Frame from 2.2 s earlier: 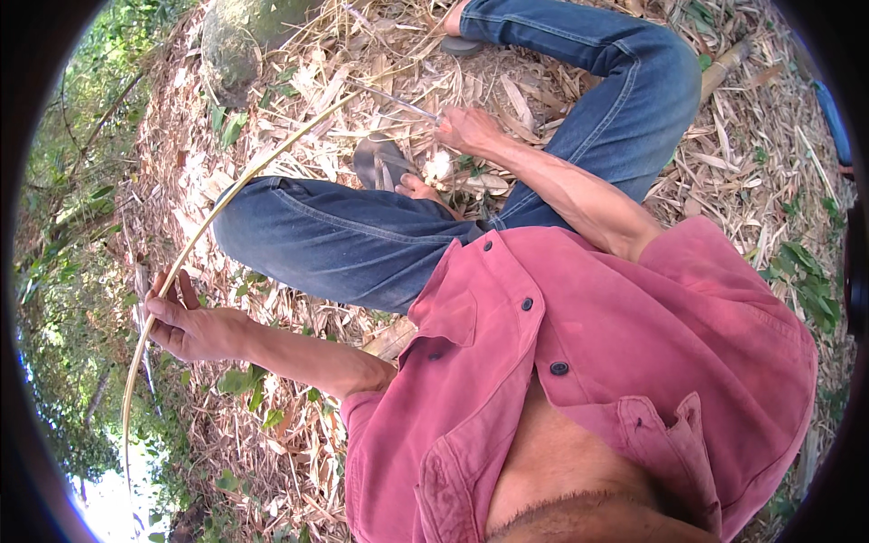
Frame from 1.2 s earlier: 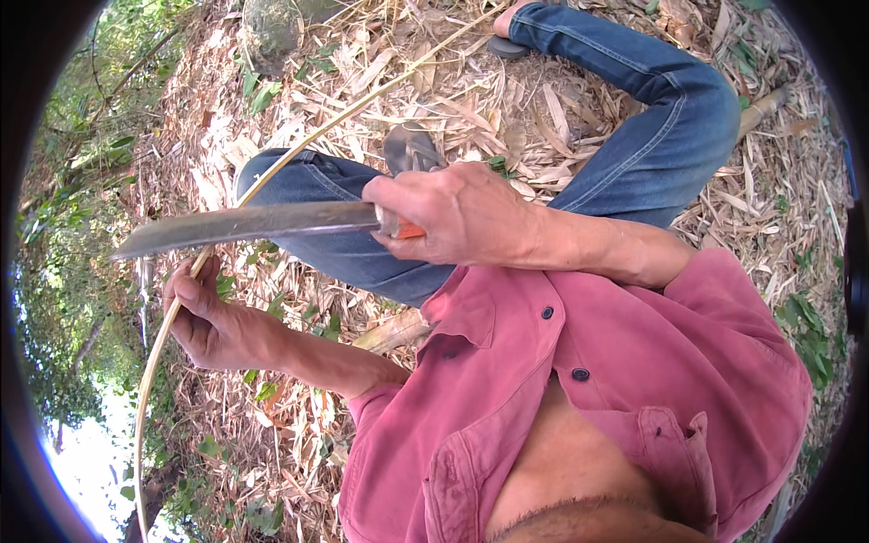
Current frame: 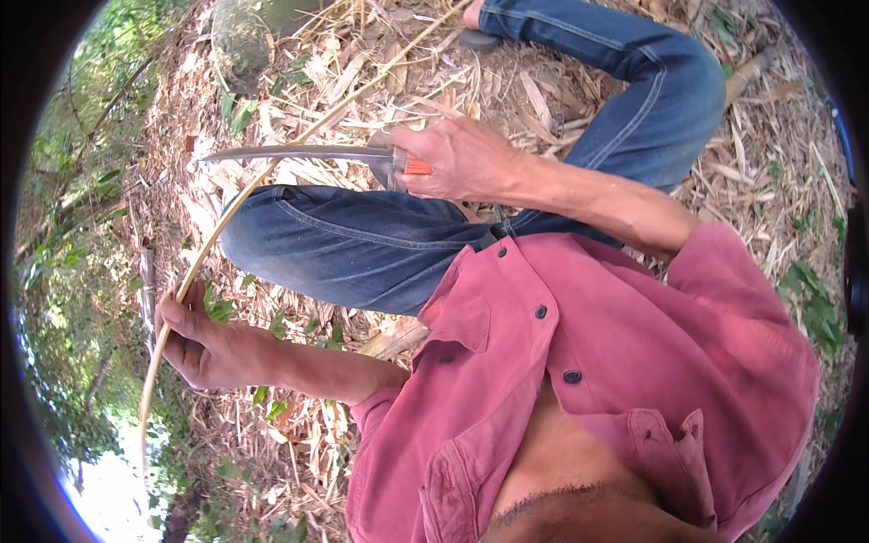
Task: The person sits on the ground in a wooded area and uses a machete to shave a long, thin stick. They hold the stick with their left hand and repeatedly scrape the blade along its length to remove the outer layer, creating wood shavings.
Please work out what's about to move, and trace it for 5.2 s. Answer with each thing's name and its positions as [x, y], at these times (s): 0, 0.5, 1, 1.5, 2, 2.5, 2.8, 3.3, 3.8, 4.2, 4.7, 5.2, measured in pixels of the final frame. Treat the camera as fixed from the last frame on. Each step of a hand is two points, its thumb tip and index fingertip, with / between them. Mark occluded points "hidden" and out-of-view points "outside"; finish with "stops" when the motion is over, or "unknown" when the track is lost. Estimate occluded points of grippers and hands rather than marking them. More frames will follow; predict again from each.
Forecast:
machete with orange handle: [339, 152] [353, 147] [368, 116] [295, 106] [323, 94] [359, 99] [410, 97] [441, 91] [413, 97] [428, 97] [422, 93] [426, 109]
long thin stick: [206, 248] [211, 244] [200, 214] [170, 142] [171, 152] [170, 170] [174, 181] [165, 180] [161, 218] [156, 206] [153, 124] [200, 85]
left hand: [162, 304]/[170, 295] [162, 295]/[170, 286] [126, 295]/[140, 265] [84, 333]/[103, 223] [94, 337]/[106, 235] [94, 329]/[113, 251] [102, 326]/[117, 257] [99, 327]/[115, 267] [95, 331]/[110, 269] [99, 338]/[113, 272] [79, 221]/[101, 137] [90, 149]/[144, 100]
right hand: [407, 178]/[410, 161] [417, 173]/[422, 151] [409, 139]/[427, 123] [381, 132]/[388, 114] [395, 119]/[404, 104] [422, 124]/[432, 116] [444, 125]/[446, 108] [464, 114]/[469, 101] [445, 122]/[452, 106] [451, 124]/[461, 108] [440, 121]/[457, 110] [447, 136]/[458, 120]

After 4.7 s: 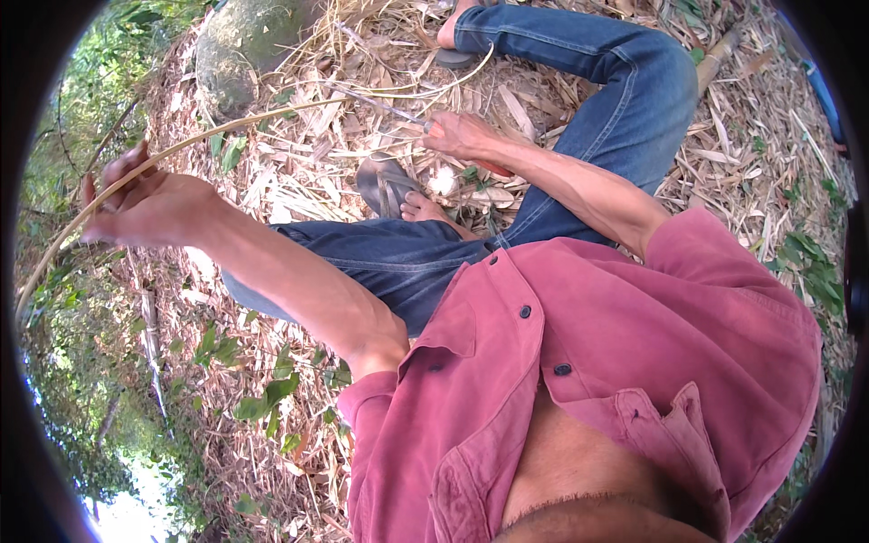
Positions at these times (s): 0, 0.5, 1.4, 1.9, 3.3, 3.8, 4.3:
machete with orange handle: [405, 117] [410, 133] [416, 136] [396, 139] [423, 140] [415, 105] [313, 181]
long thin stick: [147, 164] [189, 124] [187, 153] [185, 148] [188, 168] [181, 198] [192, 279]
left hand: [81, 261]/[96, 178] [87, 190]/[136, 141] [100, 237]/[138, 188] [99, 235]/[135, 184] [100, 253]/[138, 201] [117, 300]/[140, 240] [165, 347]/[166, 301]
right hand: [425, 144]/[441, 130] [433, 157]/[443, 141] [438, 161]/[447, 149] [426, 168]/[437, 153] [442, 163]/[457, 149] [430, 134]/[447, 128] [378, 200]/[379, 179]

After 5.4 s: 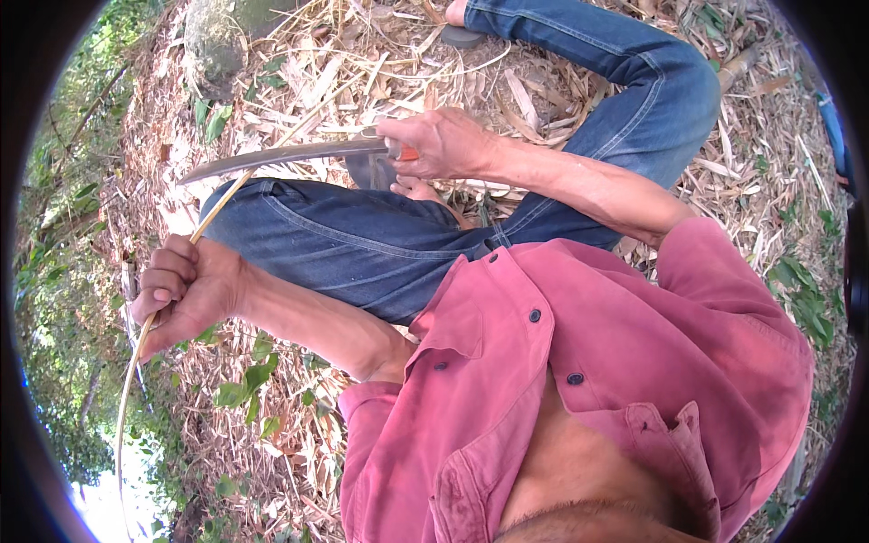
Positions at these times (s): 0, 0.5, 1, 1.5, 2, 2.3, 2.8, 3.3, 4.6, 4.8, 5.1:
machete with orange handle: [323, 149] [368, 107] [390, 103] [428, 82] [302, 166] [318, 155] [383, 105] [409, 95] [330, 145] [348, 129] [358, 122]
long thin stick: [187, 247] [182, 243] [182, 247] [169, 262] [180, 288] [179, 280] [176, 267] [181, 262] [180, 265] [179, 261] [180, 254]
right hand: [395, 157]/[403, 134] [420, 130]/[426, 117] [436, 119]/[442, 104] [453, 108]/[460, 92] [385, 173]/[389, 154] [394, 171]/[397, 150] [421, 134]/[426, 119] [442, 120]/[445, 104] [399, 162]/[404, 142] [408, 152]/[412, 133] [409, 152]/[412, 134]

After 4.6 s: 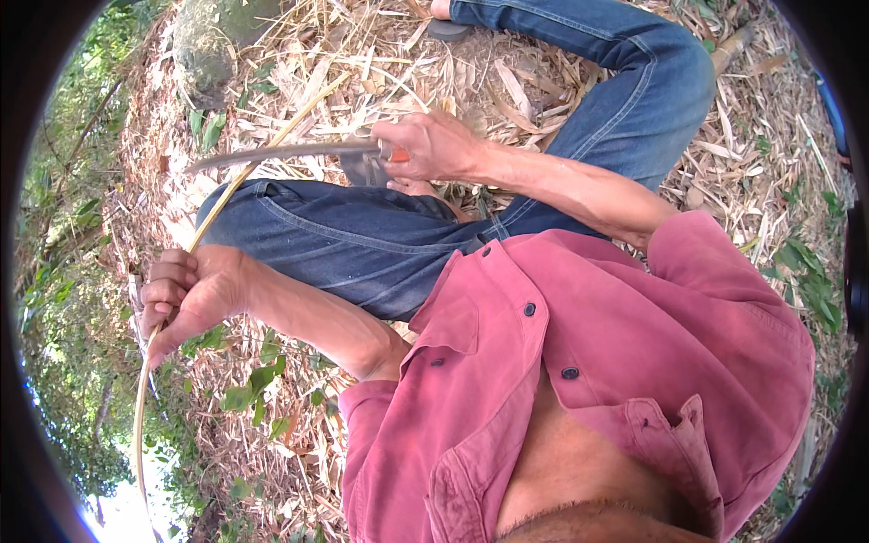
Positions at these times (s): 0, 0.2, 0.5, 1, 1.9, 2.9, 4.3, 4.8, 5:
machete with orange handle: [319, 148] [337, 130] [347, 123] [344, 131] [367, 112] [386, 119] [362, 131] [378, 128] [402, 111]
long thin stick: [176, 278] [175, 275] [175, 268] [166, 270] [150, 274] [160, 266] [174, 288] stops
right hand: [390, 160]/[394, 140] [398, 150]/[402, 130] [399, 149]/[402, 131] [402, 148]/[402, 133] [414, 138]/[423, 122] [419, 142]/[422, 126] [413, 150]/[417, 129] [424, 148]/[430, 123] [433, 132]/[437, 111]

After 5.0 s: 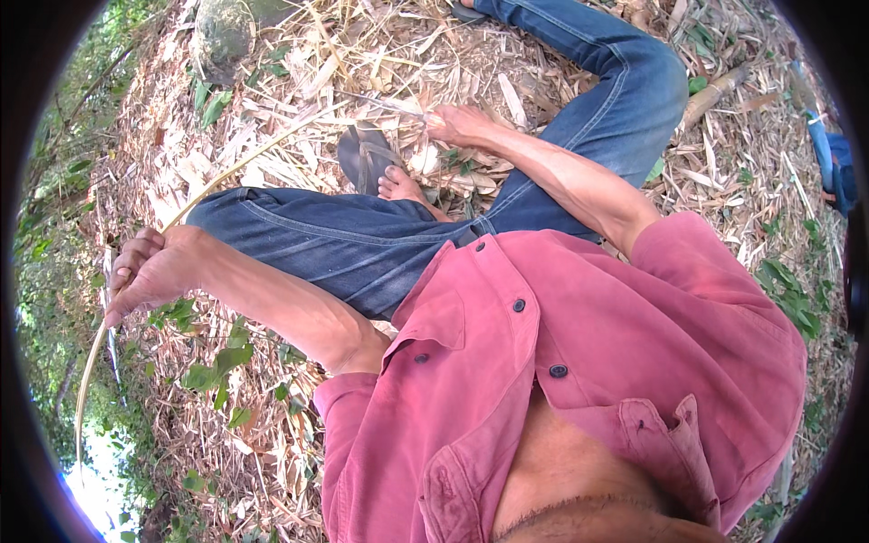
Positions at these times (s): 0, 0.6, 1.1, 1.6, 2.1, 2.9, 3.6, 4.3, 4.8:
machete with orange handle: [405, 111] [413, 121] [407, 119] [411, 120] [416, 124] [417, 111] [350, 71] [338, 64] [325, 66]
long thin stick: [160, 235] [101, 279] [71, 206] [46, 230] [44, 232] [123, 126] [154, 74] [167, 72] [167, 73]
left hand: [113, 339]/[132, 277] [94, 305]/[109, 253] [73, 213]/[93, 164] [38, 244]/[66, 198] unknown
right hand: [432, 134]/[438, 116] [436, 142]/[445, 131] [440, 148]/[447, 134] [443, 147]/[445, 131] [442, 146]/[445, 128] [430, 135]/[445, 134] [387, 116]/[417, 114] [379, 110]/[404, 102] [373, 115]/[388, 94]

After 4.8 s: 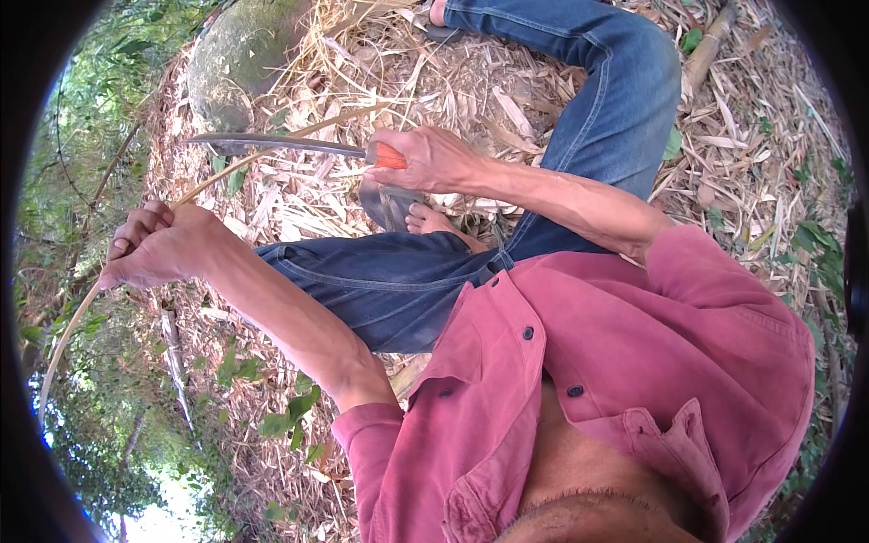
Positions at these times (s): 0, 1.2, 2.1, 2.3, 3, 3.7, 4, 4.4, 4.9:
machete with orange handle: [312, 145] [304, 143] [305, 136] [315, 137] [309, 142] [319, 139] [336, 141] [387, 119] [420, 127]
left hand: [100, 303]/[127, 245] [101, 297]/[133, 242] [102, 296]/[133, 236] [103, 295]/[135, 238] [104, 295]/[135, 241] [105, 294]/[136, 236] [105, 296]/[131, 240] [103, 284]/[132, 237] [92, 298]/[119, 251]
right hand: [370, 181]/[381, 151] [359, 176]/[375, 157] [360, 173]/[370, 149] [364, 170]/[378, 149] [359, 177]/[376, 157] [371, 173]/[378, 144] [382, 172]/[386, 145] [415, 143]/[430, 130] [440, 150]/[449, 133]

